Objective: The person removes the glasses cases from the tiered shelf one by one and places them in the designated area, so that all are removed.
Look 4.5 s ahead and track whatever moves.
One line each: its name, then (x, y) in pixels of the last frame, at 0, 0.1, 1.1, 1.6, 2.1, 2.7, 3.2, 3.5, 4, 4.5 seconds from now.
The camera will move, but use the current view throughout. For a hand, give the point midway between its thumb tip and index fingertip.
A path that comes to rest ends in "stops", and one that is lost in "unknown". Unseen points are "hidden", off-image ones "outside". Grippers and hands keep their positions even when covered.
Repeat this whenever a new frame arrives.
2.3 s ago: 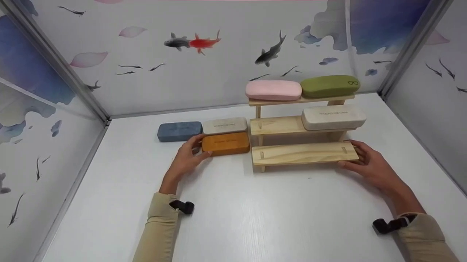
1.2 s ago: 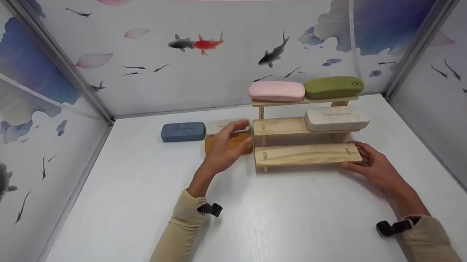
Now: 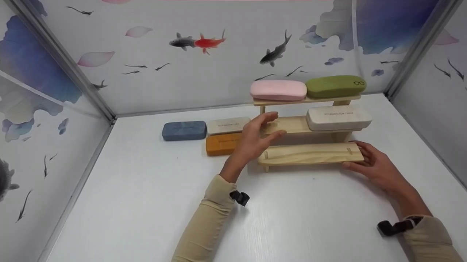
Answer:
cream white glasses case: (339, 118) (339, 118) (339, 118) (339, 118) (339, 117) (339, 117) (338, 118) (335, 120) (331, 121) (324, 123)
left hand: (285, 125) (287, 124) (308, 121) (315, 120) (317, 118) (318, 117) (318, 118) (315, 118) (311, 118) (305, 122)

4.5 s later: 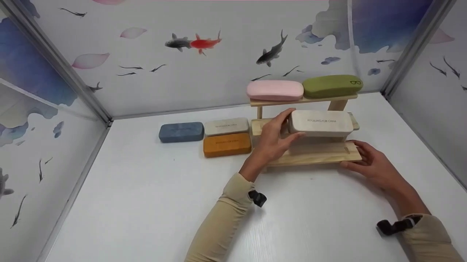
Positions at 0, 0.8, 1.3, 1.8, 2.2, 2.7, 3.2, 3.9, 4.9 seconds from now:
cream white glasses case: (321, 123) (303, 124) (286, 122) (271, 120) (260, 120) (240, 121) (219, 129) (206, 132) (189, 136)
left hand: (302, 122) (283, 124) (266, 124) (252, 123) (241, 123) (222, 125) (202, 131) (191, 134) (173, 138)

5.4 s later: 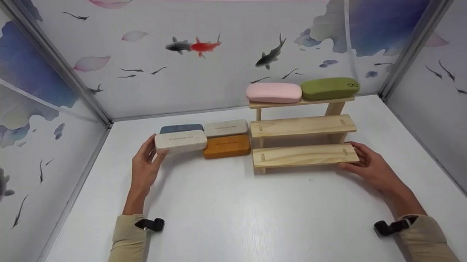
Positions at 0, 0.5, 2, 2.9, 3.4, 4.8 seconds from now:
cream white glasses case: (181, 141) (175, 145) (178, 151) stops
left hand: (166, 143) (161, 145) (165, 153) (170, 140) (187, 130) (241, 106)

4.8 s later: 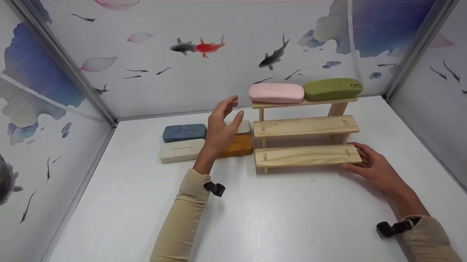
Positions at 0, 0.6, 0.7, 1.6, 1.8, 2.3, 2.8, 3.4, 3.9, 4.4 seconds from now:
pink glasses case: (277, 93) (277, 93) (277, 93) (276, 93) (276, 93) (276, 93) (272, 96) (268, 103) (264, 106) (255, 110)
left hand: (244, 105) (256, 98) (257, 96) (260, 93) (260, 94) (262, 98) (260, 101) (254, 106) (249, 109) (239, 114)

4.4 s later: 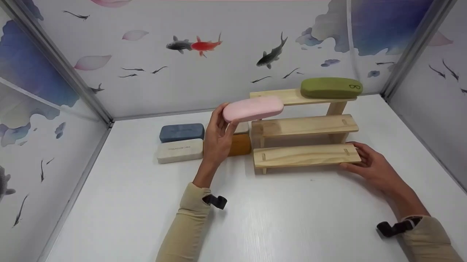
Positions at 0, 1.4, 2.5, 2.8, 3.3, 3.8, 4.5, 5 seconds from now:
pink glasses case: (253, 109) (234, 127) (223, 142) (222, 148) (225, 155) (228, 159) (228, 165) (229, 166)
left hand: (237, 114) (219, 130) (209, 143) (209, 146) (214, 151) (217, 155) (218, 166) (217, 168)

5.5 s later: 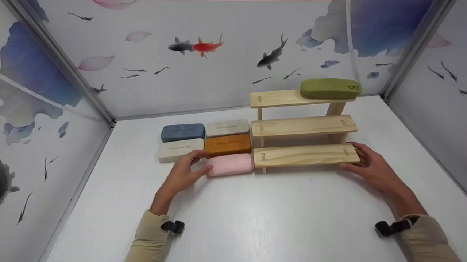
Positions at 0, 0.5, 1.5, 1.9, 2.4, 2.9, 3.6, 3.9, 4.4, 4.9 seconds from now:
left hand: (215, 160) (222, 148) (262, 112) (268, 102) (281, 95) (291, 94) (307, 90) (309, 90) stops

